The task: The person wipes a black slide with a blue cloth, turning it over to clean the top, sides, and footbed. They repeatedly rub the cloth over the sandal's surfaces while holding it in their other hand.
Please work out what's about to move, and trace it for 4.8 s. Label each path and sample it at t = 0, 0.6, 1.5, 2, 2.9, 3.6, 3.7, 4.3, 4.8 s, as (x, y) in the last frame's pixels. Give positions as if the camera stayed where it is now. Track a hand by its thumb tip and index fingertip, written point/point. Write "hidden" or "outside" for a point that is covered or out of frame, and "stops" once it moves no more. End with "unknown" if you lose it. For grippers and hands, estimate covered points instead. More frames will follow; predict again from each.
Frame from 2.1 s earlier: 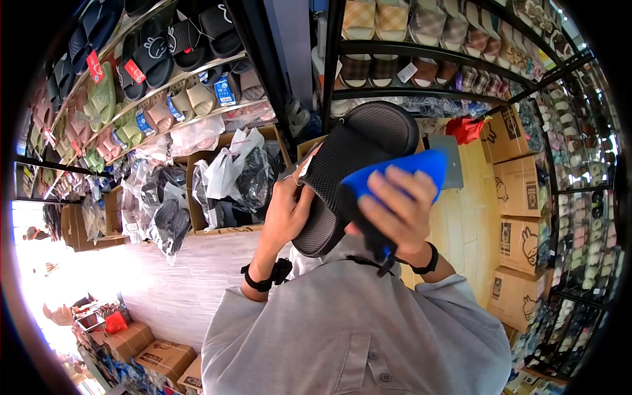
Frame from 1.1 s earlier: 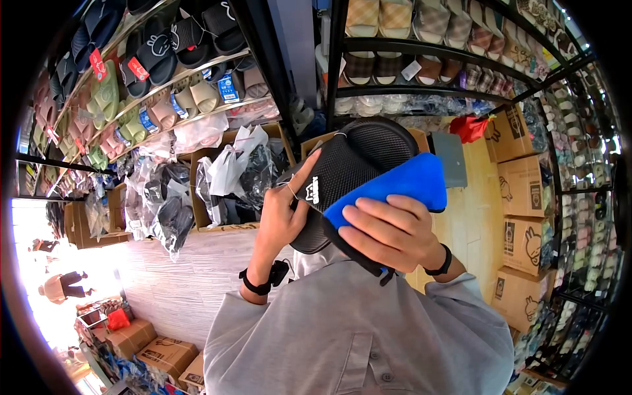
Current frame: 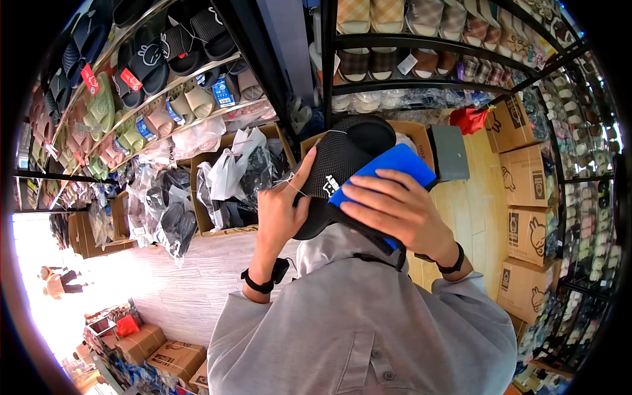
black slide sandal: (343, 168) (338, 165) (335, 163) stops
blue and black cloth: (383, 188) (384, 191) (367, 194) (370, 183) (359, 177) (376, 159) (369, 167) (361, 190) (356, 200)
left hand: (305, 190)/(313, 146) (302, 188)/(307, 142) (295, 184)/(299, 151) (302, 182)/(306, 177) (303, 164)/(302, 187) (305, 180)/(305, 173) (304, 180)/(304, 172) (307, 173)/(312, 176) (304, 163)/(304, 187)
right hand: (370, 218)/(348, 201) (361, 229)/(348, 210) (346, 236)/(330, 227) (349, 217)/(332, 205) (344, 199)/(329, 184) (354, 176)/(356, 144) (340, 197)/(337, 173) (346, 221)/(328, 210) (340, 230)/(323, 223)

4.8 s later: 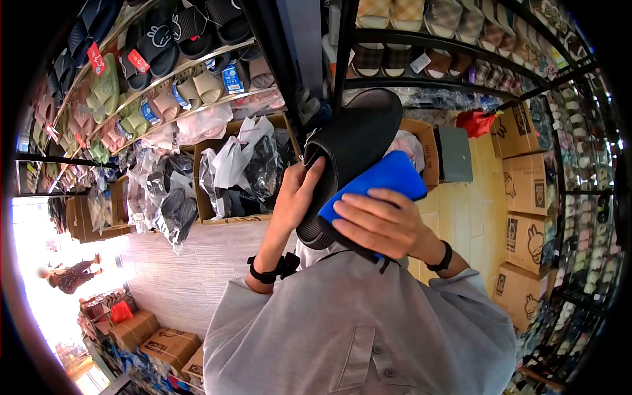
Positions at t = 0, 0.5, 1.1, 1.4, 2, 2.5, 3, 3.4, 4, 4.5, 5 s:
blue and black cloth: (373, 196) (382, 186) (398, 177) (378, 200) (392, 183) (393, 177) (385, 177) (376, 189) (395, 174) stops
left hand: (319, 155)/(316, 179) (327, 162)/(327, 176) (326, 166)/(325, 172) (327, 161)/(328, 163) (329, 165)/(329, 150) (327, 165)/(326, 133) (323, 160)/(324, 138) (321, 156)/(326, 151) (313, 166)/(315, 172) (315, 166)/(322, 165) (308, 166)/(314, 164)
right hand: (354, 225)/(339, 217) (365, 210)/(352, 196) (372, 199)/(376, 172) (355, 228)/(342, 217) (367, 209)/(369, 188) (368, 202)/(378, 179) (366, 201)/(360, 187) (355, 215)/(343, 207) (369, 198)/(373, 176) (373, 194)/(386, 167) (369, 196)/(376, 173)

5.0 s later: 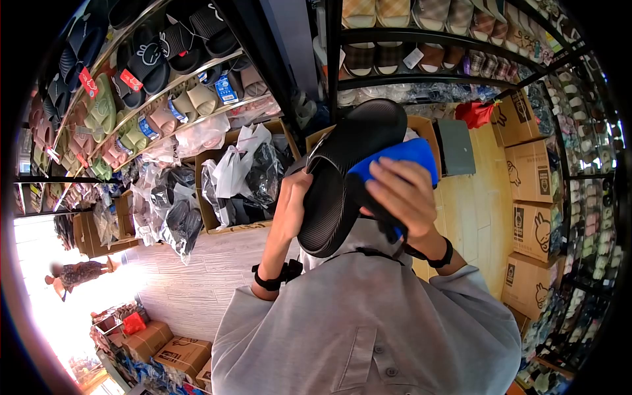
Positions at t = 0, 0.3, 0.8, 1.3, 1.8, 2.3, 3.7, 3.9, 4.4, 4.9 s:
blue and black cloth: (391, 178) (385, 174) (381, 177) (378, 179) (383, 176) (394, 166) (387, 171) (385, 174) (394, 165) (406, 169)
left hand: (302, 174)/(310, 172) (303, 176)/(308, 171) (301, 167)/(307, 172) (302, 158)/(311, 179) (301, 158)/(301, 185) (315, 163)/(315, 184) (312, 164)/(314, 188) (315, 164)/(314, 190) (310, 162)/(311, 190) (327, 162)/(326, 191)
right hand: (362, 203)/(366, 180) (365, 201)/(357, 182) (363, 204)/(353, 181) (360, 208)/(351, 187) (363, 202)/(359, 179) (371, 185)/(376, 160) (369, 193)/(372, 160) (357, 200)/(351, 179) (362, 188)/(363, 157) (375, 197)/(375, 169)

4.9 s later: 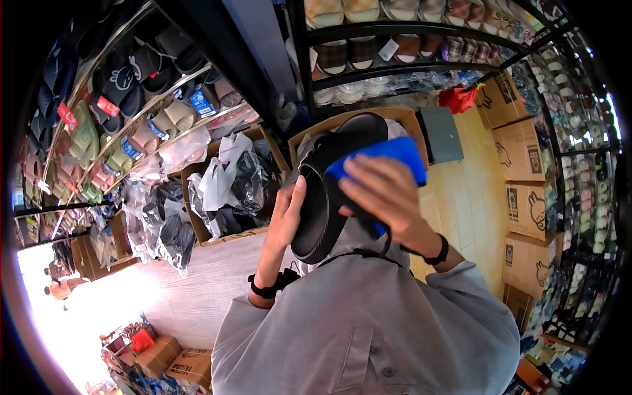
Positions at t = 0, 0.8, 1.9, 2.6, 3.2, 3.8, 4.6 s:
black slide sandal: (328, 176) (402, 154) (439, 153) (440, 158) (415, 157) (412, 161) (421, 162)
blue and black cloth: (378, 174) (444, 183) (505, 161) (489, 185) (474, 192) (489, 164) (478, 184)
left hand: (300, 172)/(304, 199) (383, 178)/(384, 165) (421, 169)/(417, 145) (415, 179)/(412, 145) (394, 188)/(386, 173) (396, 184)/(383, 166) (403, 189)/(398, 182)
right hand: (349, 205)/(344, 179) (429, 214)/(419, 202) (486, 187)/(499, 168) (472, 219)/(480, 214) (462, 226)/(462, 225) (468, 187)/(481, 166) (466, 214)/(467, 204)

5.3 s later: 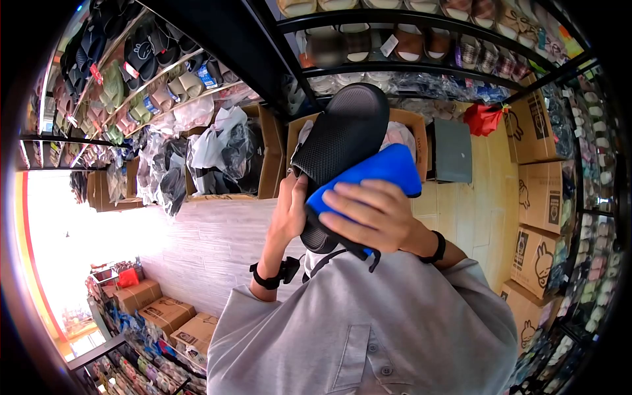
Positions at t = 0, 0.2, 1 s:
blue and black cloth: (364, 191) (379, 174) (366, 195)
left hand: (299, 179)/(304, 164) (295, 172)/(306, 171) (303, 177)/(310, 179)
right hand: (343, 222)/(326, 210) (354, 206)/(346, 187) (342, 228)/(329, 215)

